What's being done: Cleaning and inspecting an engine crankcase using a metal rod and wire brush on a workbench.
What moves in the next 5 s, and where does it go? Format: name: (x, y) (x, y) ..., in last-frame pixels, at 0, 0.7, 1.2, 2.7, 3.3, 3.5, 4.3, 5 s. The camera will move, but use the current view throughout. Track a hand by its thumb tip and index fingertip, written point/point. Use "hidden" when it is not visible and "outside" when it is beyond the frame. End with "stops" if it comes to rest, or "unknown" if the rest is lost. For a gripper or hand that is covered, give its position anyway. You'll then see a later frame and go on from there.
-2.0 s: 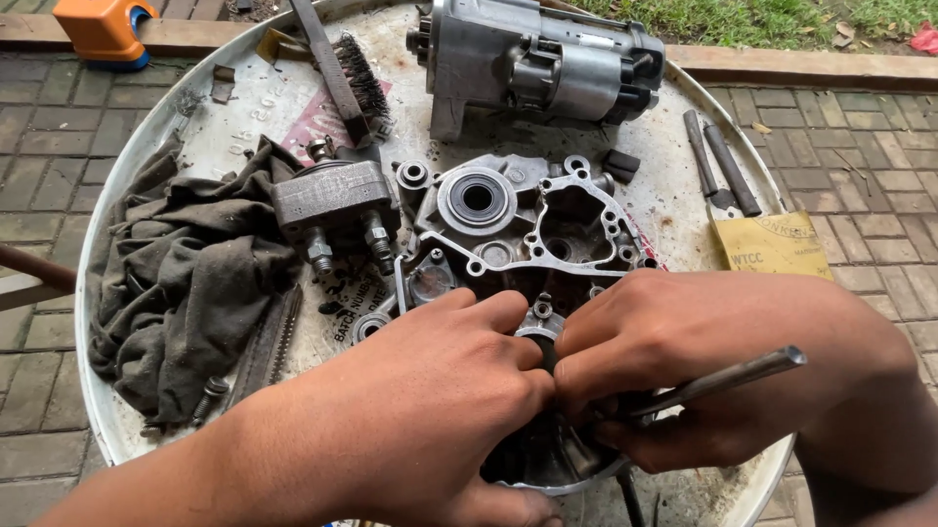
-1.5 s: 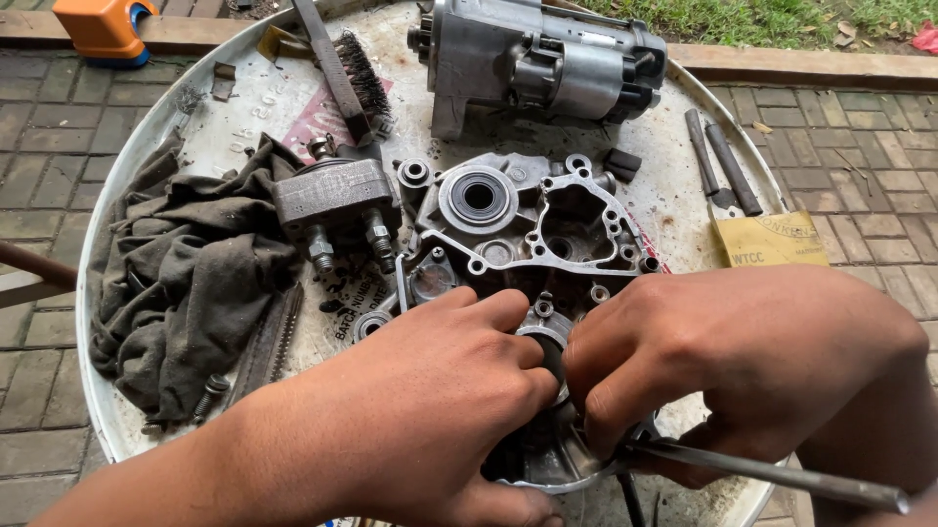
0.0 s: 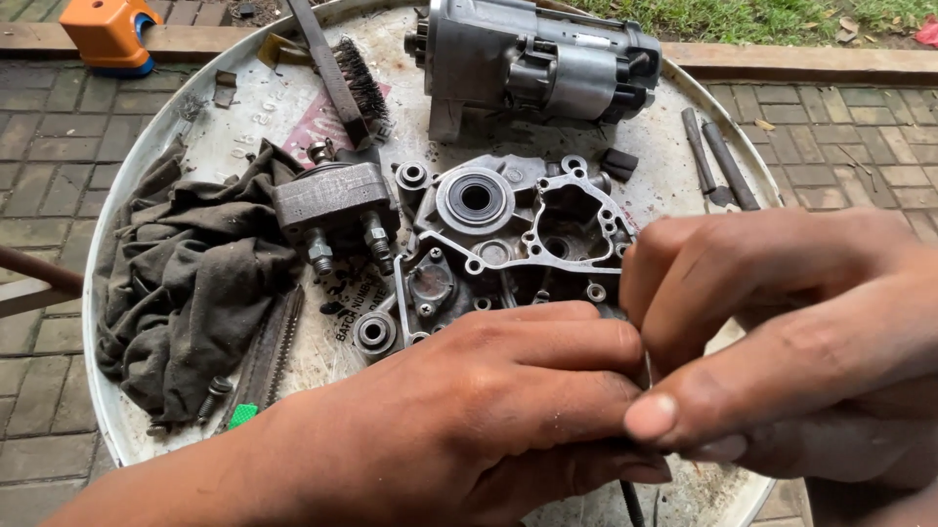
thin metal rod: hidden (647, 423) (637, 434) hidden hidden hidden (669, 456) (650, 432)
left hand: (655, 470)/(654, 447) (657, 439)/(640, 400) (631, 437)/(665, 426) (628, 423)/(625, 420) (619, 454)/(619, 452) (623, 503)/(646, 470) (650, 448)/(636, 441) (645, 479)/(642, 411)
right hand: (668, 455)/(646, 389) (660, 455)/(686, 403) (656, 481)/(696, 398) (678, 484)/(637, 392) (632, 499)/(645, 457) (605, 521)/(643, 495) (665, 503)/(724, 479) (696, 504)/(742, 462)

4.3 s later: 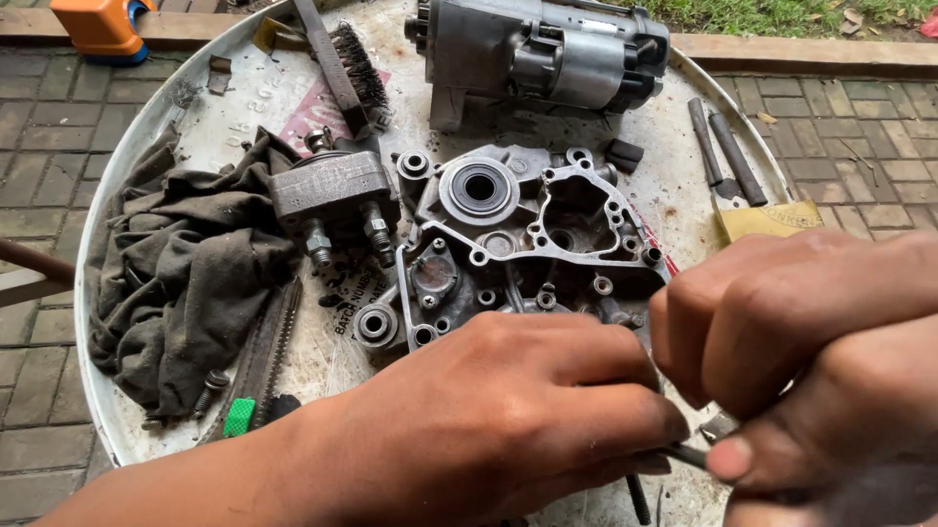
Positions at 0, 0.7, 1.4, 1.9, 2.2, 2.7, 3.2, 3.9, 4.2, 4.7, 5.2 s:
thin metal rod: (683, 455) (663, 431) (658, 428) (669, 433) (675, 437) (622, 419) (621, 392) (615, 307) (618, 307) (630, 324) (636, 338)
left hand: (662, 447)/(648, 439) (658, 479)/(654, 409) (659, 474)/(659, 421) (626, 458)/(681, 465) (659, 448)/(684, 431) (636, 440)/(639, 435) (618, 415)/(619, 400) (624, 378)/(593, 360) (628, 357)/(614, 322) (623, 369)/(611, 355) (642, 375)/(650, 346)
right hand: (681, 505)/(741, 480) (713, 506)/(759, 462) (728, 512)/(766, 456) (647, 523)/(678, 449) (710, 517)/(737, 436) (698, 471)/(715, 385) (681, 413)/(653, 332) (610, 261)/(601, 247) (603, 254)/(656, 255) (642, 272)/(645, 262) (642, 304)/(669, 279)

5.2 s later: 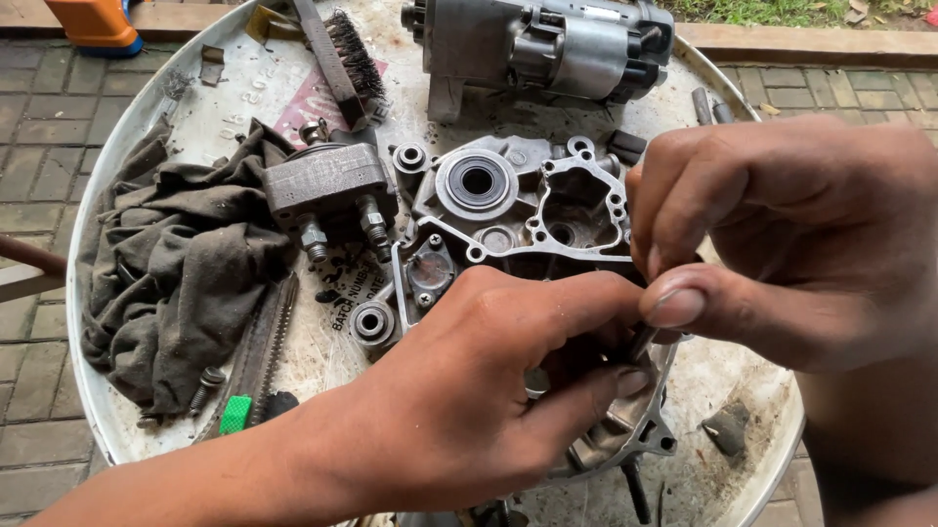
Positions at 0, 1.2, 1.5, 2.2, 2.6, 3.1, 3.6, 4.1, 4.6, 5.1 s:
thin metal rod: (640, 340) (677, 362) (669, 371) (671, 365) (679, 384) (679, 421) (676, 405) (681, 404) (691, 400) (691, 391)
left hand: (647, 377)/(655, 347) (661, 399)/(643, 372) (656, 404)/(692, 348) (652, 407)/(663, 363) (669, 421)/(670, 370) (659, 452)/(669, 402) (669, 459)/(705, 387) (671, 452)/(701, 379) (662, 430)/(678, 387) (659, 424)/(697, 371)
right hand: (647, 304)/(675, 277) (704, 399)/(667, 326) (706, 385)/(720, 332) (695, 380)/(684, 327) (686, 415)/(715, 353) (736, 485)/(743, 412) (735, 460)/(736, 383) (727, 439)/(730, 377) (717, 469)/(743, 370) (739, 473)/(725, 364)

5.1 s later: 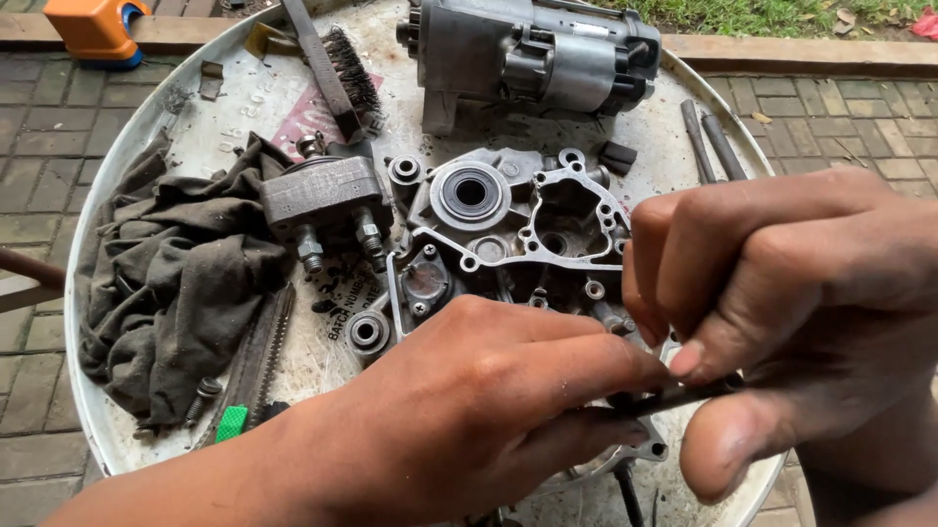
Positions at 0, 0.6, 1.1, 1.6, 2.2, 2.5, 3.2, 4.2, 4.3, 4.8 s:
thin metal rod: (668, 398) (655, 388) (651, 398) (623, 403) (626, 407) (618, 410) (656, 406) (648, 412) (644, 417) (673, 419)
left hand: (639, 431)/(675, 379) (630, 414)/(642, 393) (622, 425)/(665, 391) (644, 442)/(635, 409) (649, 434)/(651, 402) (644, 431)/(650, 407) (643, 434)/(671, 402) (641, 437)/(662, 401) (638, 437)/(641, 412) (635, 443)/(656, 406)
right hand: (711, 477)/(701, 371) (713, 424)/(623, 361) (698, 412)/(658, 369) (688, 406)/(671, 365) (693, 410)/(654, 379) (708, 414)/(638, 396) (708, 478)/(703, 371) (704, 481)/(659, 382) (740, 449)/(619, 382) (727, 479)/(665, 418)

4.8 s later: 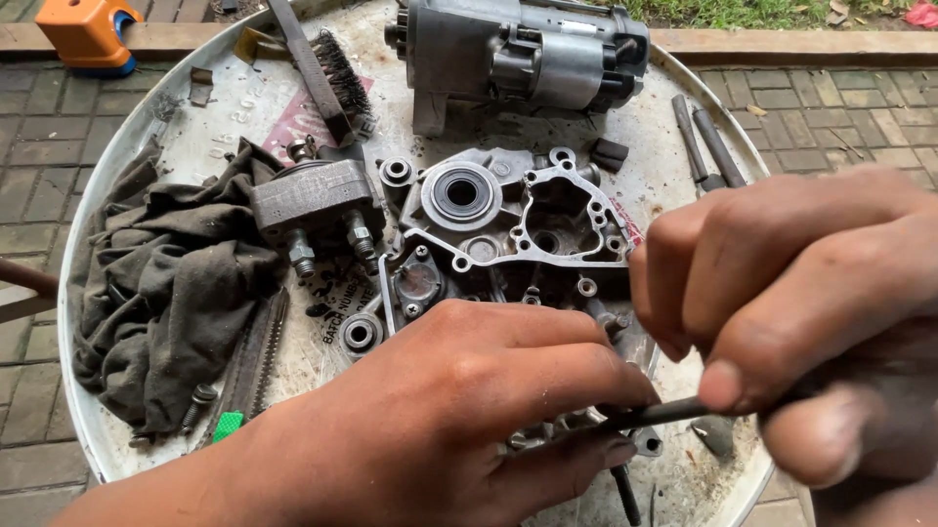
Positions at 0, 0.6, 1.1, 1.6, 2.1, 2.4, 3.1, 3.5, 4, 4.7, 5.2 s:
thin metal rod: (663, 413) (664, 430) (685, 461) (680, 480) (675, 478) (670, 471) (659, 456) (652, 455) (639, 451) (663, 436) (652, 457)
left hand: (626, 438)/(647, 401) (598, 441)/(635, 429) (606, 450)/(583, 458) (600, 473)/(578, 456) (616, 480)/(567, 447) (600, 481)/(577, 437) (628, 493)/(644, 435) (597, 450)/(608, 458) (635, 463)/(641, 442) (639, 473)/(650, 428) (600, 456)/(654, 448)
right hand: (714, 471)/(655, 412) (735, 489)/(685, 426) (741, 509)/(732, 469) (722, 510)/(756, 498) (729, 510)/(759, 509) (709, 496)/(748, 469) outside/(679, 484) (682, 508)/(702, 447) (752, 491)/(661, 470) outside/(684, 469) (746, 522)/(695, 485)

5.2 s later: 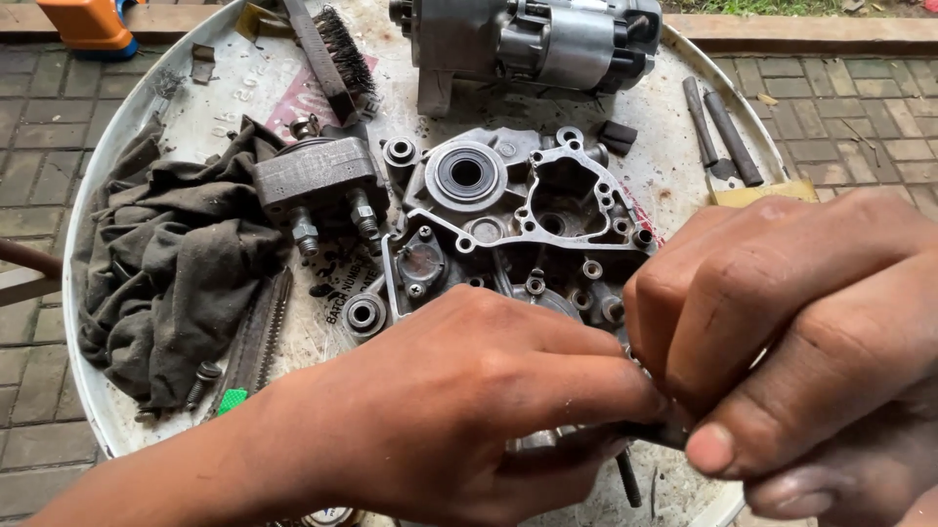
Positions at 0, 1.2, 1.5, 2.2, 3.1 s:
left hand: (606, 436)/(661, 428) (659, 452)/(651, 403) (669, 467)/(658, 409) (621, 428)/(652, 436) (654, 465)/(628, 420)
right hand: (758, 497)/(704, 461) (737, 480)/(685, 444) (732, 497)/(730, 425) outside/(668, 432) (680, 472)/(747, 439)

